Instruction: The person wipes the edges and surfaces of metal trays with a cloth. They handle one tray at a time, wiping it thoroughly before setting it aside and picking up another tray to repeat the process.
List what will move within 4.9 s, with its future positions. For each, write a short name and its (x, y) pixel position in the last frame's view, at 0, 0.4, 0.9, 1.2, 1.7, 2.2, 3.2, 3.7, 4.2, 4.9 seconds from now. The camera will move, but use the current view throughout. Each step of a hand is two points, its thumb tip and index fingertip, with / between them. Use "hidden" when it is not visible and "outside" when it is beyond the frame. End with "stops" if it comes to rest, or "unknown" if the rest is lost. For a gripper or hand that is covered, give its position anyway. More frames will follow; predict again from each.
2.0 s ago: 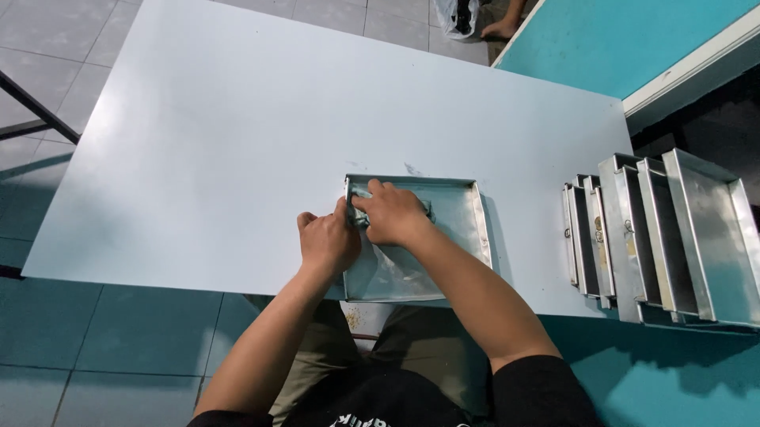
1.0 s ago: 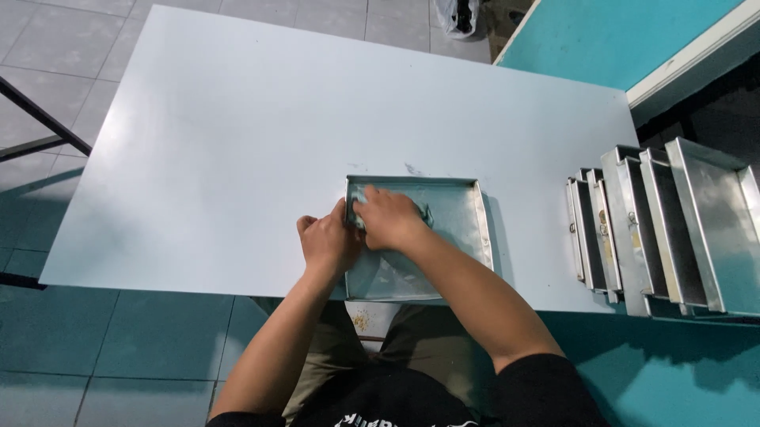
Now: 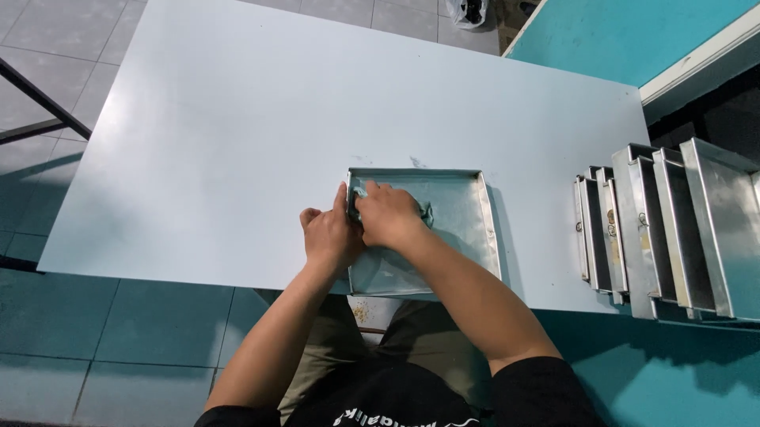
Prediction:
light green cloth: (389, 209) (396, 208) (394, 204) (412, 211) (410, 205) (485, 211) (496, 215) (495, 215) (490, 215) (471, 218)
right hand: (372, 226)/(362, 208) (382, 225)/(372, 200) (383, 221)/(371, 201) (398, 227)/(389, 201) (394, 219)/(385, 194) (468, 217)/(468, 210) (468, 220)/(471, 220) (469, 223)/(471, 222) (467, 219)/(469, 211) (449, 222)/(449, 213)

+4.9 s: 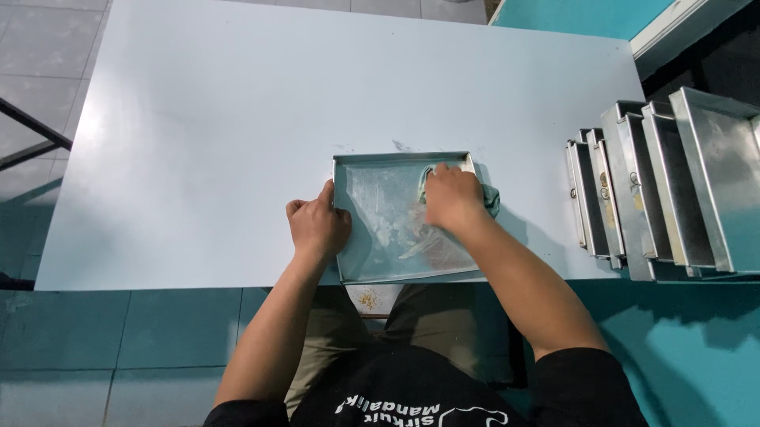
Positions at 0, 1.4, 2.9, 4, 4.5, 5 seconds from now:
light green cloth: (458, 192) (446, 178) (413, 177) (400, 194) (391, 194) (379, 194)
right hand: (436, 199)/(437, 190) (426, 193)/(428, 175) (396, 193)/(397, 173) (378, 212)/(378, 190) (371, 213)/(368, 188) (368, 218)/(359, 189)

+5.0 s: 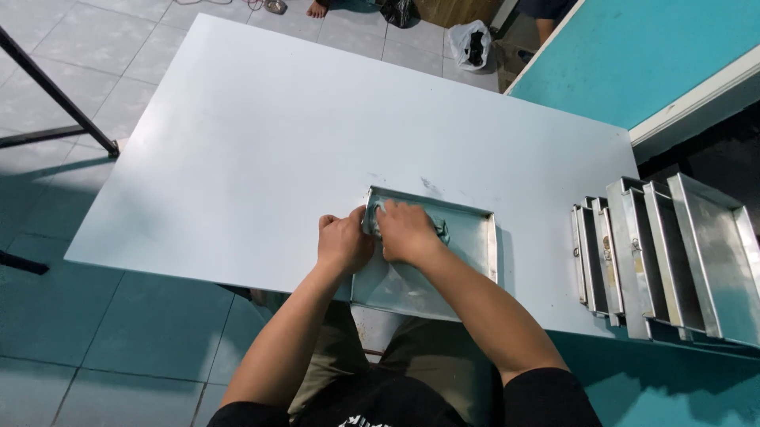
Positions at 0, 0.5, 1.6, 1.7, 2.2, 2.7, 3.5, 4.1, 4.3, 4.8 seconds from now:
light green cloth: (401, 224) (399, 220) (411, 222) (420, 224) (449, 237) (419, 232) (446, 245) (437, 239) (438, 239) (447, 248)
right hand: (389, 245)/(384, 217) (389, 240)/(376, 208) (398, 244)/(379, 237) (407, 242)/(385, 240) (437, 257)/(416, 246) (407, 247)/(386, 238) (434, 257)/(409, 247) (423, 259)/(402, 247) (426, 255)/(402, 248) (446, 271)/(441, 247)

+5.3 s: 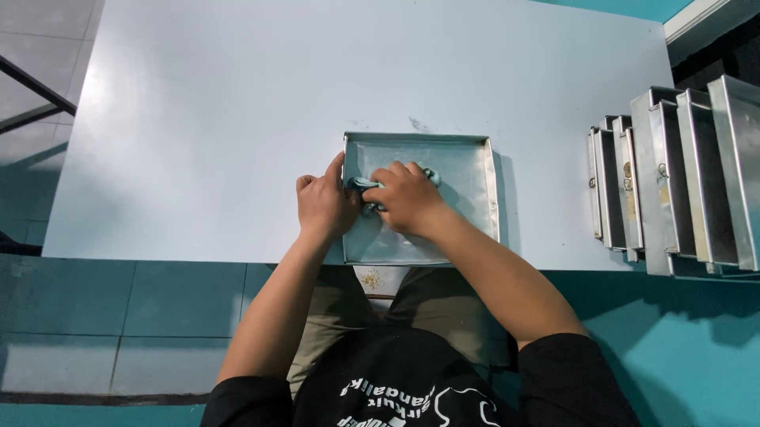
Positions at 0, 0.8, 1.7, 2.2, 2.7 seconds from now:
light green cloth: (389, 187) (403, 190) (437, 190) (437, 182) (475, 201)
right hand: (381, 212)/(371, 202) (398, 213)/(384, 208) (422, 202)/(411, 202) (402, 183)/(406, 191) (438, 197)/(446, 199)

